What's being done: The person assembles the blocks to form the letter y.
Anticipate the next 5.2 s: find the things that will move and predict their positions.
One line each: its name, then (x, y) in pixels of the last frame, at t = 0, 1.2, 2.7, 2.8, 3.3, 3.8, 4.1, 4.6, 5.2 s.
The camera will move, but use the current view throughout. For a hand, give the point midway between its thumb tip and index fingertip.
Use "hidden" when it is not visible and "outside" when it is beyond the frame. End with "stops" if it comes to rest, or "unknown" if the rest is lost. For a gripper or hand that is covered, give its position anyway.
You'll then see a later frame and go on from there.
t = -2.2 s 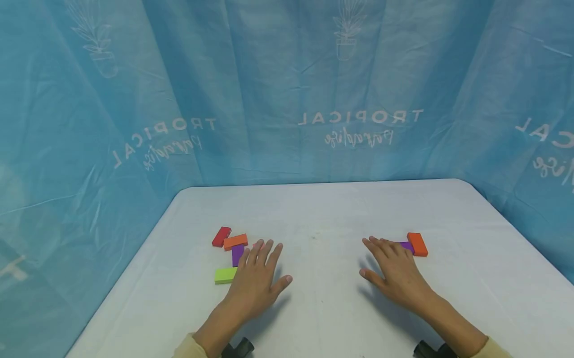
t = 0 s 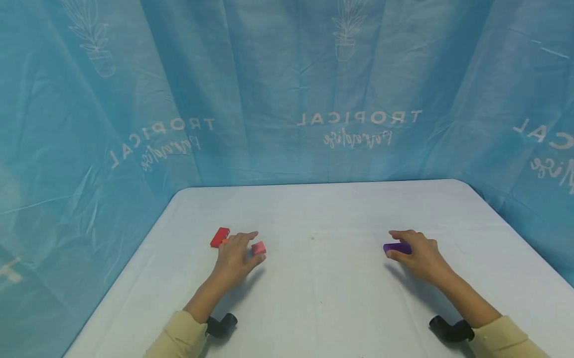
small pink square block: (258, 249) (258, 249) (259, 250) (259, 249) (262, 251) (270, 252) (278, 253) (291, 258) (304, 263)
purple rectangular block: (397, 249) (397, 249) (398, 252) (398, 252) (394, 254) (387, 254) (381, 254) (368, 252) (356, 253)
left hand: (255, 244) (256, 244) (255, 247) (255, 247) (257, 249) (266, 250) (273, 251) (286, 257) (299, 262)
right hand: (381, 243) (386, 243) (385, 250) (385, 250) (380, 252) (374, 252) (369, 252) (356, 252) (344, 252)

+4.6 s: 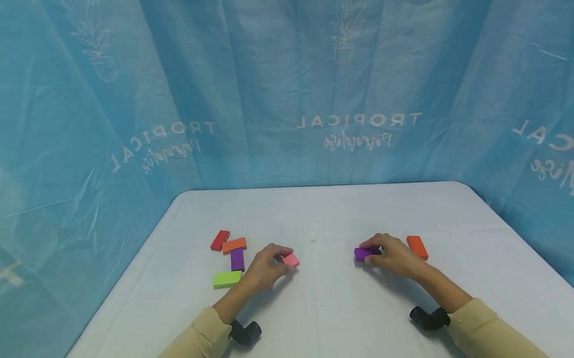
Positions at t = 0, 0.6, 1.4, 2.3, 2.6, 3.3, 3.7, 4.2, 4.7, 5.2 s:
small pink square block: (291, 261) (304, 265) (314, 267) (318, 269) stops
purple rectangular block: (367, 255) (355, 255) (342, 256) (337, 259) (338, 259) (337, 259) (337, 259) (337, 259) (334, 258) (330, 256)
left hand: (286, 260) (299, 264) (308, 266) stops
right hand: (356, 254) (344, 254) (330, 256) (326, 260) (326, 256) (333, 251) (334, 254) (334, 254) (330, 251) (327, 250)

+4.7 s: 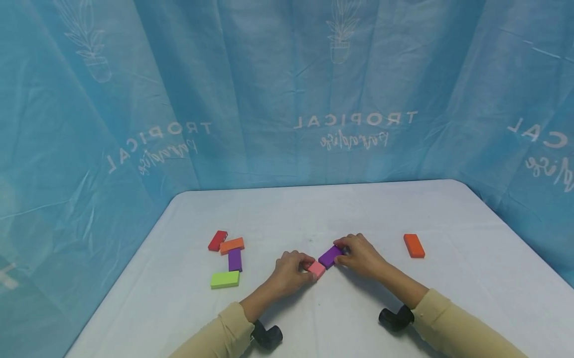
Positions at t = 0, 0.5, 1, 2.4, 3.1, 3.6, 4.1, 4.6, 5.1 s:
left hand: (309, 268) (309, 268) (308, 268) (313, 258) (316, 257) stops
right hand: (328, 251) (324, 249) (323, 248) (357, 236) (386, 236) (403, 241) (407, 246) (407, 246) (399, 240)

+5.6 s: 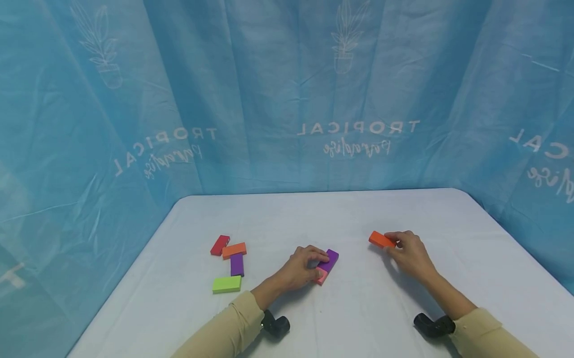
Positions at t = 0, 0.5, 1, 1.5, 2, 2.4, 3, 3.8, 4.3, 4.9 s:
orange rectangular block: (382, 241) (365, 241) (354, 242) (348, 244) (346, 244) (345, 246) stops
right hand: (380, 241) (361, 240) (350, 241) (343, 242) (341, 242) (340, 243) (344, 237) (345, 240) (343, 241) (339, 239)

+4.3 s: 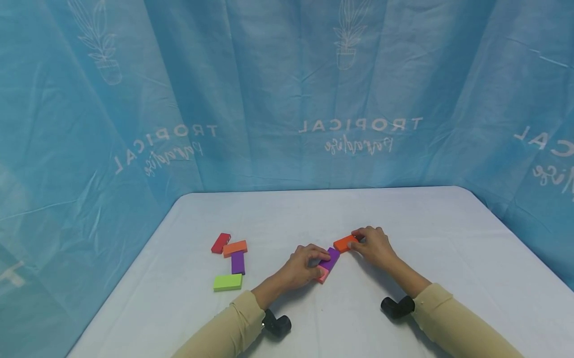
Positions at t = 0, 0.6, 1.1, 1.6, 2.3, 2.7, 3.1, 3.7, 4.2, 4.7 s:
left hand: (320, 265) (320, 265) (320, 265) (320, 265) (319, 263) (309, 258) (296, 257) (279, 255) (261, 254) (239, 263)
right hand: (344, 240) (341, 237) (338, 237) (337, 237) (336, 237) (330, 247) (325, 253) stops

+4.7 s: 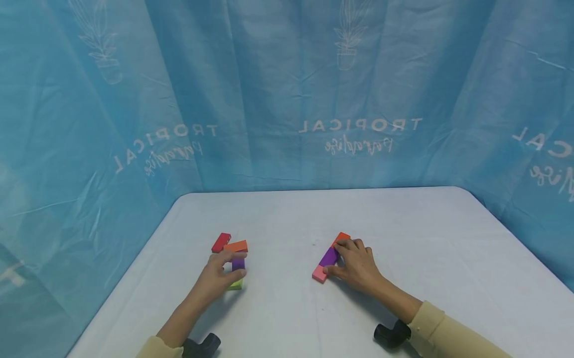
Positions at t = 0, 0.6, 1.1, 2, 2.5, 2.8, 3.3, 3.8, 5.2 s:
lime green rectangular block: (235, 284) (235, 284) (229, 282) (250, 262) (269, 256) (277, 255) (288, 258) (295, 263) (297, 264)
left hand: (240, 262) (224, 276) (222, 280) (241, 260) (261, 254) (268, 254) (279, 255) (287, 259) (282, 255)

